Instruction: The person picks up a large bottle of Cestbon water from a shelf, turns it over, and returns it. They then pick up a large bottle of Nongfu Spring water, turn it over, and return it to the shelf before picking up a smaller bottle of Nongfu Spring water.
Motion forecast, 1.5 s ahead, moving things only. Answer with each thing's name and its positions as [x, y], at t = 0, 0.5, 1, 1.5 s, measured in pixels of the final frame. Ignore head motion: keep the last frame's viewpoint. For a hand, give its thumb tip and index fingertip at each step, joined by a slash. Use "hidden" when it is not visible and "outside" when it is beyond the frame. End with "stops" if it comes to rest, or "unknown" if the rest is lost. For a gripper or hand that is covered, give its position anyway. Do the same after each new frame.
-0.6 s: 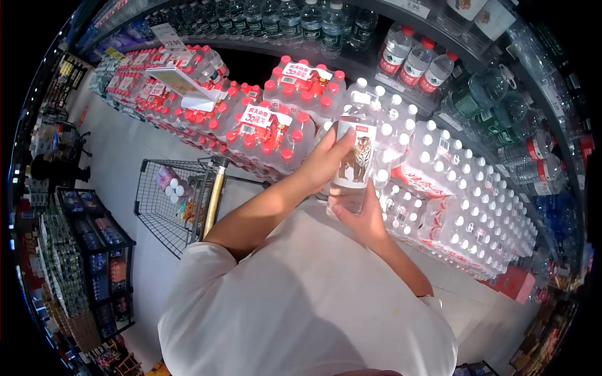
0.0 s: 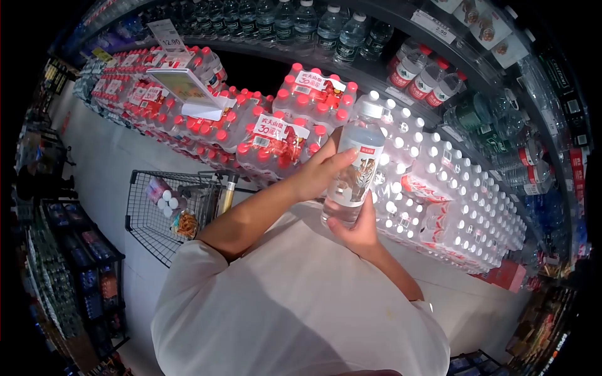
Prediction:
clear water bottle with tiger label: [356, 167] [348, 171] [371, 176] [372, 178]
left hand: [353, 148]/[358, 130] [341, 158]/[351, 133] [313, 134]/[315, 122] [345, 138]/[364, 132]
right hand: [329, 218]/[349, 182] [317, 223]/[342, 185] [341, 226]/[360, 193] [350, 229]/[364, 194]

